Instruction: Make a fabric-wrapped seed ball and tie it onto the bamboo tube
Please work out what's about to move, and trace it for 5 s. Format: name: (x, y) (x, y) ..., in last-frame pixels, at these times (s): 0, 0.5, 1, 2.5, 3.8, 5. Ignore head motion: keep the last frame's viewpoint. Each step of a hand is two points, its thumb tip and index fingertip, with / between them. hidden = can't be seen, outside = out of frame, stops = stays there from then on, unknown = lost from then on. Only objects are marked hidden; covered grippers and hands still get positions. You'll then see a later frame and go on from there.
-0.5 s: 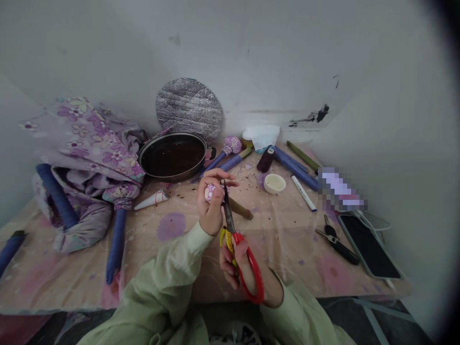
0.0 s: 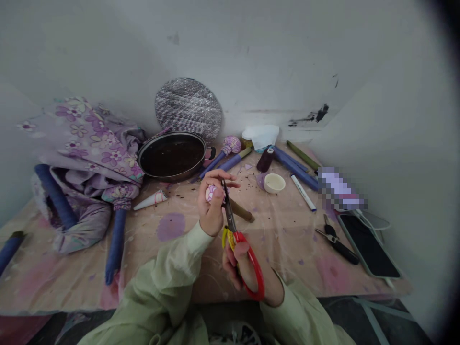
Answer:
red and yellow scissors: (234, 239) (235, 237) (239, 235) (258, 206) (265, 224) (265, 224)
bamboo tube with floral fabric ball: (224, 200) (225, 201) (225, 201) (189, 193) (199, 197) (239, 194)
left hand: (216, 189)/(224, 192) (218, 188)/(225, 193) (213, 184)/(223, 190) (166, 167)/(178, 177) (206, 184)/(209, 188) (254, 198)/(260, 178)
right hand: (242, 243)/(230, 271) (242, 241)/(233, 267) (257, 233)/(241, 267) (259, 211)/(262, 215) (206, 193)/(203, 189) (245, 194)/(244, 186)

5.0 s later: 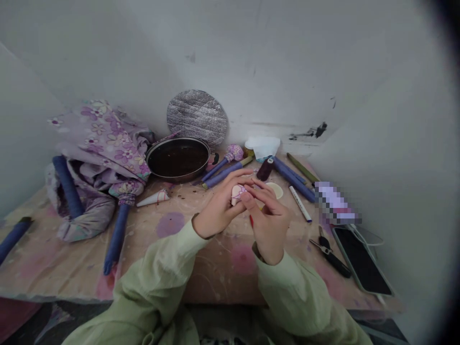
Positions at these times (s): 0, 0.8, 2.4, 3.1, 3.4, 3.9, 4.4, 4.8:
left hand: (250, 200)/(257, 182) (251, 204)/(250, 196) (253, 199)/(251, 190) (246, 193)/(246, 189) (246, 194)/(245, 189) (247, 197)/(251, 190) (248, 200)/(248, 196) (246, 207)/(242, 208)
right hand: (243, 196)/(242, 189) (220, 190)/(218, 193) (233, 199)/(234, 188) (263, 184)/(253, 173) (244, 188)/(241, 186) (249, 198)/(247, 196) (251, 187)/(247, 174) (229, 189)/(222, 197)

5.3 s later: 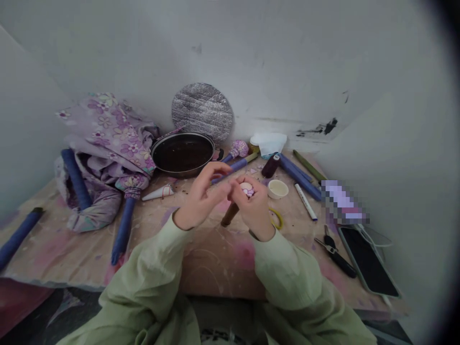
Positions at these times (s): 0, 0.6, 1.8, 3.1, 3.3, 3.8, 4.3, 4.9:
bamboo tube with floral fabric ball: (240, 199) (248, 193) (246, 189) (250, 186) (250, 190) (247, 191) stops
left hand: (229, 186)/(232, 172) (259, 191)/(262, 190) (258, 197)/(245, 163) (261, 187)/(262, 184) (262, 189)/(264, 178) (260, 194)/(263, 177) (256, 191)/(256, 189) (257, 193)/(253, 164)
right hand: (229, 184)/(234, 196) (235, 195)/(233, 194) (239, 186)/(236, 185) (241, 206)/(238, 190) (279, 184)/(271, 181) (251, 179)/(251, 177) (249, 190)/(248, 183) (257, 181)/(251, 183)

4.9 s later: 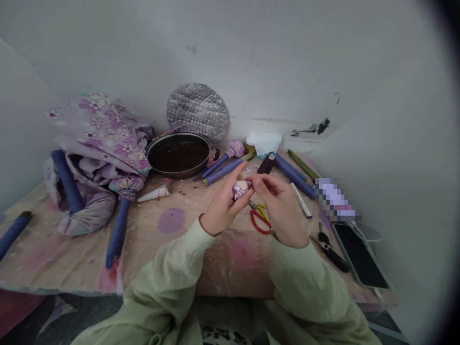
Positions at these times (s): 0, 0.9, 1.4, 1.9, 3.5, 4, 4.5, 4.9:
left hand: (252, 192)/(248, 164) (252, 192)/(253, 185) (257, 191)/(249, 191) (258, 194)/(252, 178) unknown
right hand: (252, 180)/(247, 182) (247, 188)/(244, 186) (259, 181)/(258, 182) (253, 179)/(251, 189) (248, 177)/(254, 169) (246, 185)/(246, 182) (246, 183)/(244, 178) (246, 184)/(242, 181)

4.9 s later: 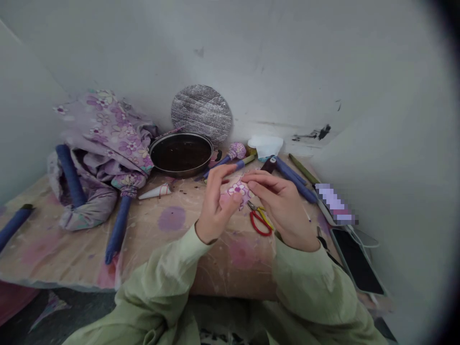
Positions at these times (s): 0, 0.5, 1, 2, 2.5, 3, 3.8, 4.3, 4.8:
bamboo tube with floral fabric ball: (236, 193) (240, 188) (239, 188) (239, 193) (230, 198) (230, 201) (236, 188) stops
left hand: (241, 194)/(239, 170) (254, 186)/(255, 177) (246, 190)/(248, 177) (246, 195)/(249, 189) (239, 194)/(247, 189) (230, 187)/(235, 173) (248, 184)/(251, 179) (252, 184)/(252, 171) (251, 188)/(243, 166)
right hand: (249, 185)/(245, 181) (249, 184)/(250, 179) (248, 182)/(250, 179) (267, 185)/(258, 177) (228, 187)/(223, 197) (224, 192)/(222, 192) (223, 204)/(219, 187) (255, 193)/(246, 183) (238, 187)/(229, 180)

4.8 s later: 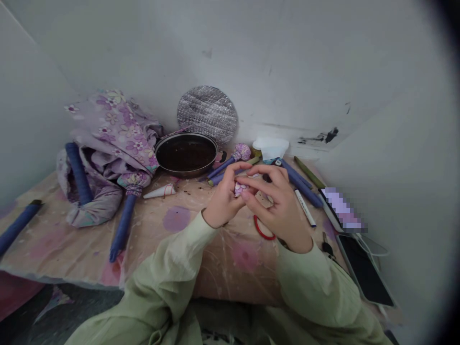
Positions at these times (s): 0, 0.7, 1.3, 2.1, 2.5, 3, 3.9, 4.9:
bamboo tube with floral fabric ball: (240, 192) (242, 193) (246, 191) (250, 189) (237, 184) (240, 186) (241, 185) (214, 191)
left hand: (258, 191)/(251, 169) (260, 194)/(252, 174) (260, 203)/(254, 173) (265, 187)/(271, 179) (253, 179)/(253, 168) (259, 183)/(244, 165) (257, 183)/(240, 165) (232, 174)/(220, 160)
right hand: (246, 190)/(236, 183) (242, 194)/(241, 186) (239, 191)/(242, 186) (245, 192)/(245, 182) (262, 197)/(256, 192) (245, 178)/(237, 179) (233, 183)/(235, 179) (279, 184)/(273, 180)

